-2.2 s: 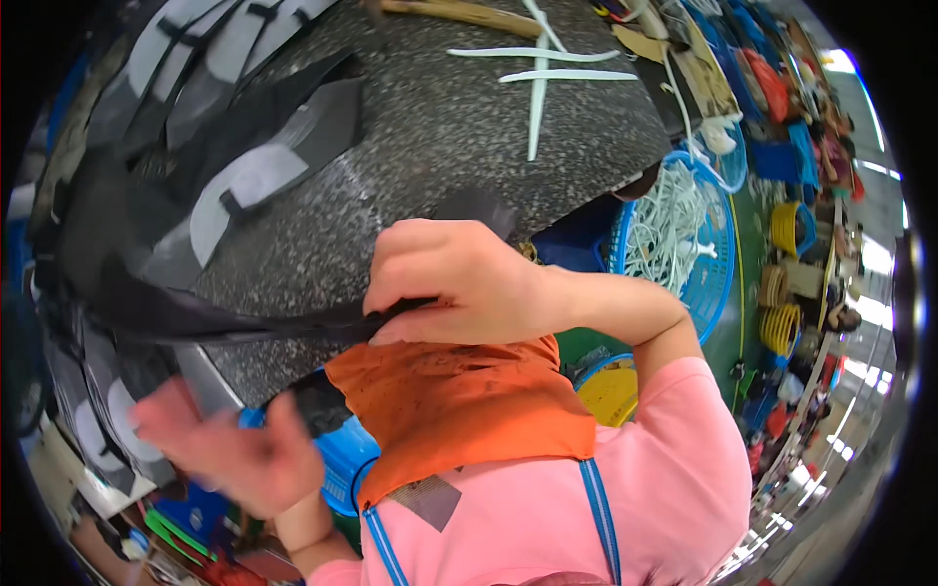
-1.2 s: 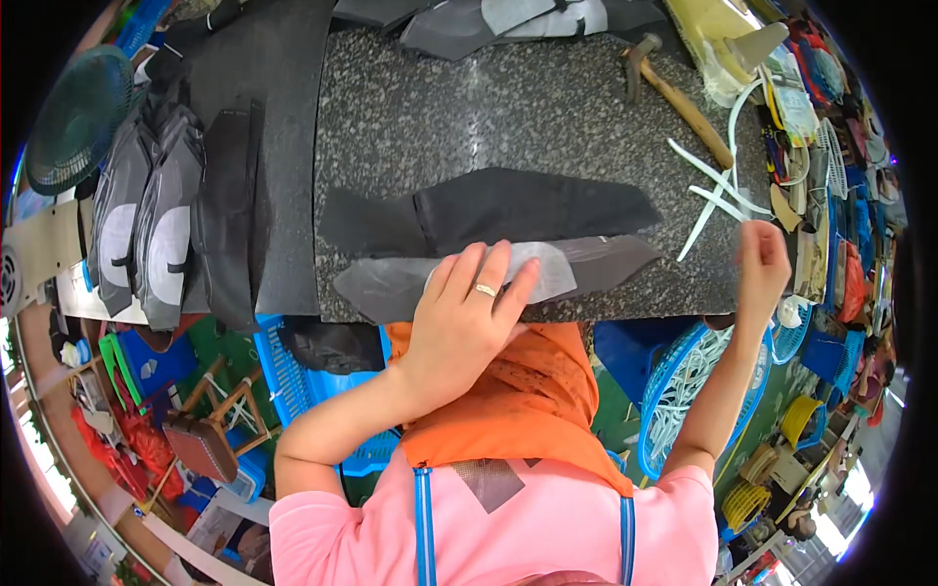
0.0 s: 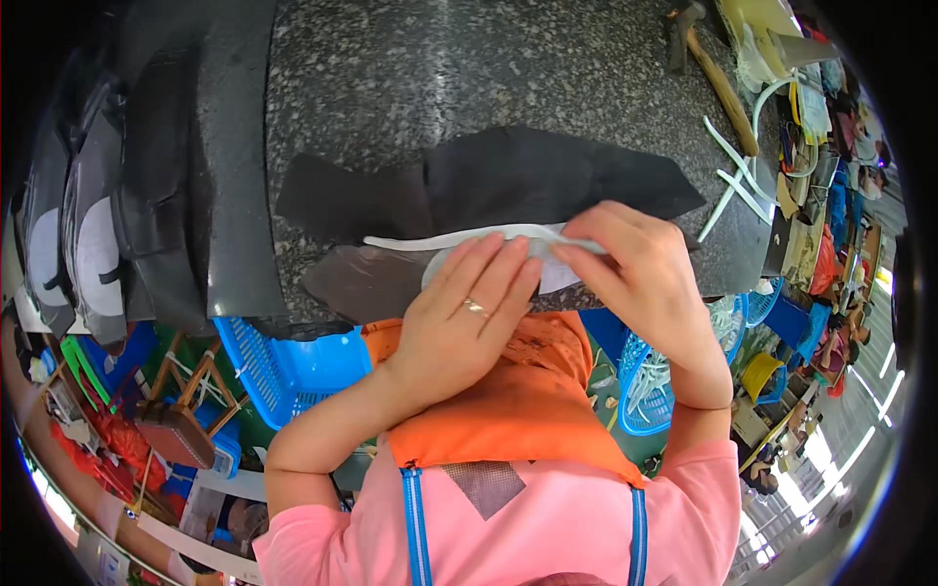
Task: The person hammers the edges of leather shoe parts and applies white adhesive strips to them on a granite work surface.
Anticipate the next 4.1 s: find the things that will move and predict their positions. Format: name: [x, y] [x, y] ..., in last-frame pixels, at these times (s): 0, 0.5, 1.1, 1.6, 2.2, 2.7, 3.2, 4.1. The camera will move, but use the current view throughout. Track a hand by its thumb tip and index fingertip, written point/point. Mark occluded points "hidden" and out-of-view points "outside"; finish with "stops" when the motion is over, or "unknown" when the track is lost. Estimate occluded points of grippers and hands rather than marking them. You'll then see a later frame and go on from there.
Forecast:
black leather shoe upper: [491, 217] [491, 217] [463, 196] [487, 256] [446, 262] [476, 251] [502, 228] [499, 231]
white adhesive strip: [491, 231] [508, 222] [454, 225] [525, 222] [617, 223] hidden hidden hidden
left hand: [510, 304]/[532, 265] [524, 297]/[557, 243] [501, 290]/[501, 267] [397, 291]/[390, 255] [337, 310]/[328, 223] [544, 258]/[564, 222] [559, 264]/[573, 244] [491, 305]/[501, 257]
right hand: [559, 246]/[579, 237] [626, 224]/[634, 224] [537, 186]/[554, 127] [498, 314]/[476, 293] [488, 317]/[478, 291] [626, 258]/[609, 215] [638, 217]/[648, 191] [550, 253]/[548, 248]

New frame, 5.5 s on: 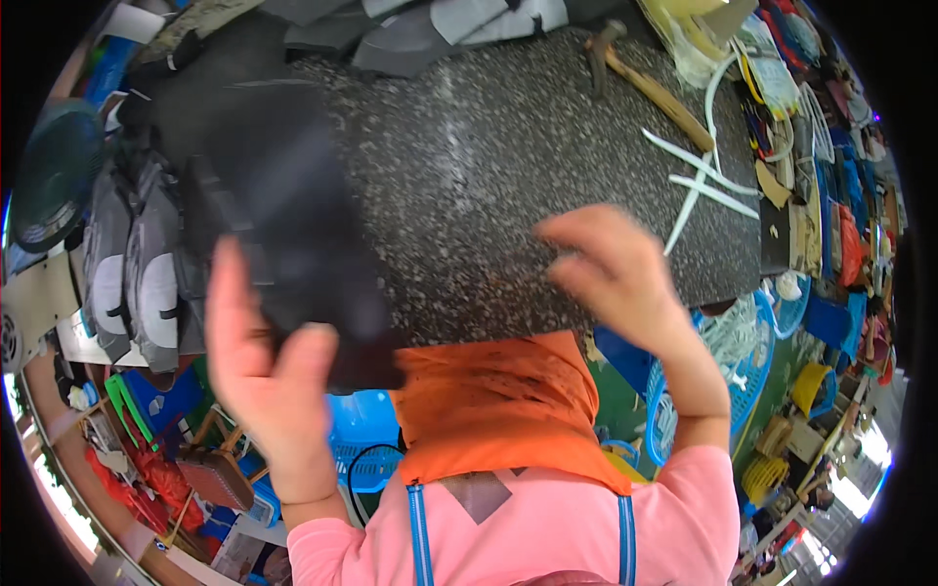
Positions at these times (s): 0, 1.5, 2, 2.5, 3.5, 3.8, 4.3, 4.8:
black leather shoe upper: [293, 227] [209, 252] stops
black leather shoe upper: [454, 26] [454, 26] [454, 26] [454, 26] [419, 260] [429, 282] [410, 290] [446, 285]
white adhesive strip: [696, 161] [446, 270] [450, 264] [477, 260] [424, 268] [572, 224] [576, 242] hidden
left hand: [326, 322]/[241, 226] [385, 277]/[376, 266] [414, 329]/[398, 273] [474, 321]/[485, 283] [416, 323]/[415, 301] [396, 322]/[383, 285] [355, 336]/[328, 269] [510, 294]/[521, 255]
right hand: [569, 270]/[563, 238] [490, 271]/[509, 263] [505, 250]/[530, 249] [562, 240]/[570, 236] [458, 261]/[445, 211] [475, 333]/[452, 310] [472, 335]/[461, 314] [597, 277]/[574, 240]

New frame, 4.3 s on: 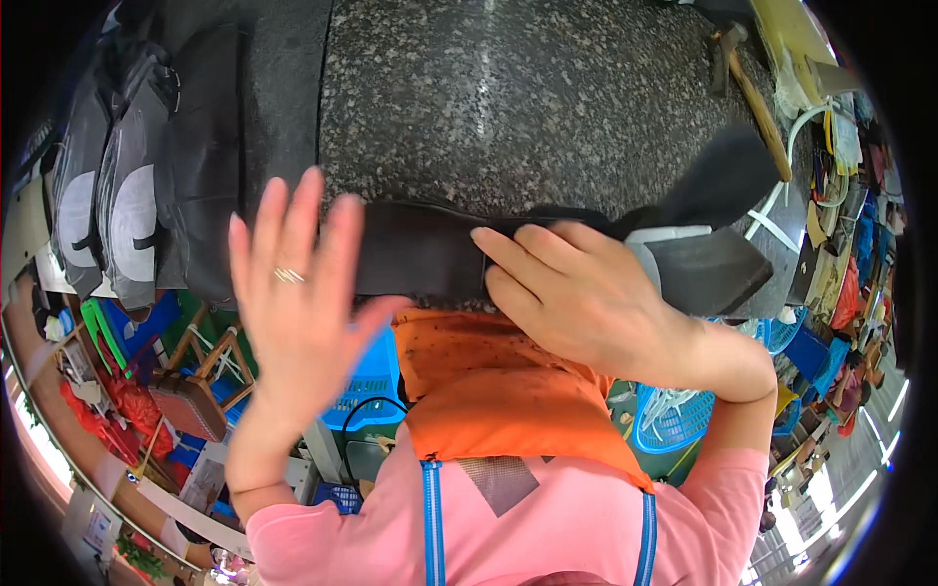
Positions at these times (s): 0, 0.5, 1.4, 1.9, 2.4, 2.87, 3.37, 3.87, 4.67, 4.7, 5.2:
black leather shoe upper: [506, 256] [521, 248] [533, 234] [536, 239] [551, 235] [554, 245] [421, 210] [203, 172] stops
white adhesive strip: [794, 129] [794, 129] [794, 129] [794, 129] [794, 129] [794, 129] [794, 129] [778, 113] [544, 326] [535, 310] [514, 266]
left hand: [381, 285]/[366, 202] [577, 265]/[600, 226] [557, 296]/[588, 264] [526, 304]/[544, 271] [536, 283]/[540, 270] [507, 287]/[544, 270] [467, 297]/[386, 146] outside [481, 334]/[482, 324] [466, 315]/[466, 305] [431, 293]/[441, 263]
right hand: [526, 303]/[518, 277] [660, 266]/[649, 223] [617, 296]/[652, 232] [584, 265]/[577, 254] [593, 294]/[584, 273] [604, 321]/[603, 302] [571, 294]/[571, 258] [770, 106]/[770, 109] [576, 329]/[587, 311] [575, 318]/[587, 301] [567, 273]/[590, 273]

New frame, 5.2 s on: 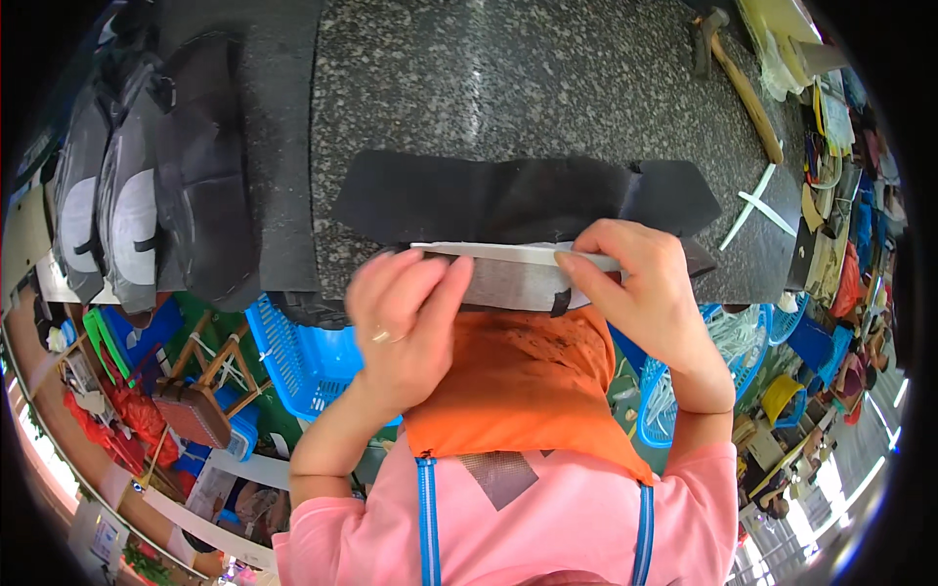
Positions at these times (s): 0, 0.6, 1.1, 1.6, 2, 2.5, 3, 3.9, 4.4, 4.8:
black leather shoe upper: [520, 234] [520, 234] [521, 237] [519, 282] [503, 280] [517, 269] [538, 253] [544, 256] stops
white adhesive strip: [513, 253] [546, 240] [512, 247] [595, 247] [661, 249] hidden hidden hidden hidden hidden
left hand: [433, 283]/[441, 251] [539, 304]/[573, 249] [501, 305]/[505, 281] [413, 301]/[403, 237] [415, 326]/[400, 247] [571, 283]/[600, 252] [575, 299]/[596, 278] [536, 281]/[543, 262] [534, 311]/[538, 292] [508, 322]/[535, 298]
right hand: [565, 260]/[588, 260] [644, 246]/[653, 247] [547, 215]/[550, 134] [520, 319]/[506, 296] [529, 333]/[520, 302] [648, 284]/[640, 243] [655, 256]/[664, 233] [583, 300]/[595, 261] [578, 312]/[575, 296] [587, 319]/[591, 297]

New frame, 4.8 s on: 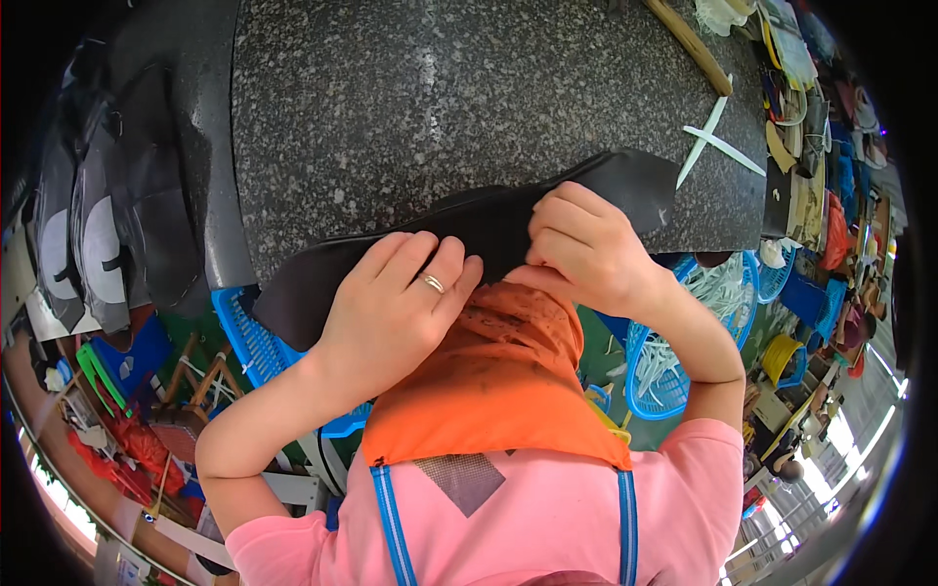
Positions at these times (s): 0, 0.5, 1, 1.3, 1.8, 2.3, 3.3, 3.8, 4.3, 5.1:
black leather shoe upper: [484, 231] [301, 155] [155, 180] stops
black leather shoe upper: hidden hidden outside outside [446, 185] [446, 185] [446, 185] [447, 242] [443, 249] [474, 234]
white adhesive strip: [724, 149] [724, 149] [725, 161] [734, 163] [455, 256] [422, 213] [461, 203] [590, 200] hidden hidden
left hand: [444, 297]/[467, 267] [311, 283]/[216, 174] unknown
right hand: [532, 284]/[531, 259] [521, 258]/[518, 225] [711, 150]/[713, 142] [730, 175]/[731, 169] [479, 270]/[493, 254] [484, 223]/[503, 215] [580, 159]/[631, 150] [428, 274]/[415, 246] [457, 302]/[437, 275] [581, 254]/[578, 205]

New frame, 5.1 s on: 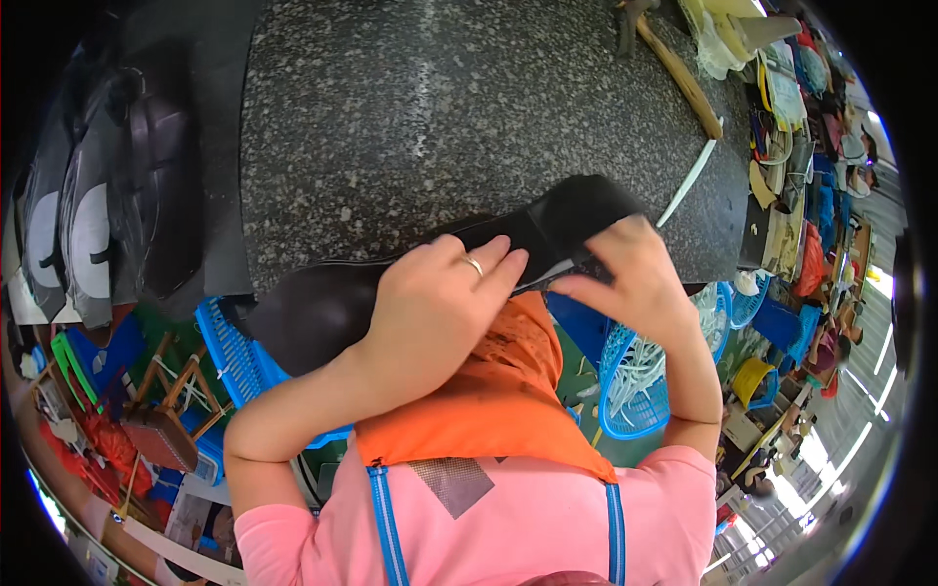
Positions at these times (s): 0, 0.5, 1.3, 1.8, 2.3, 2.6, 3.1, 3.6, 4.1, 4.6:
black leather shoe upper: [469, 256] [463, 247] [461, 259] [479, 239] [459, 240] [426, 246] [422, 147] [406, 93] [174, 142] [174, 142]
left hand: [491, 284]/[513, 252] [503, 281]/[521, 252] [456, 285]/[458, 263] [464, 283]/[455, 277] [420, 303]/[434, 279] [353, 274]/[316, 229] [438, 231]/[431, 160] [395, 227]/[344, 117] outside [408, 34]/outside
right hand: [568, 280]/[568, 234] [588, 222]/[599, 188] [492, 260]/[499, 250] [510, 306]/[507, 284] [474, 293]/[474, 284] [463, 273]/[470, 255] [489, 202]/[465, 193] [507, 261]/[505, 239] [664, 202]/[666, 198] [647, 198]/[653, 191]

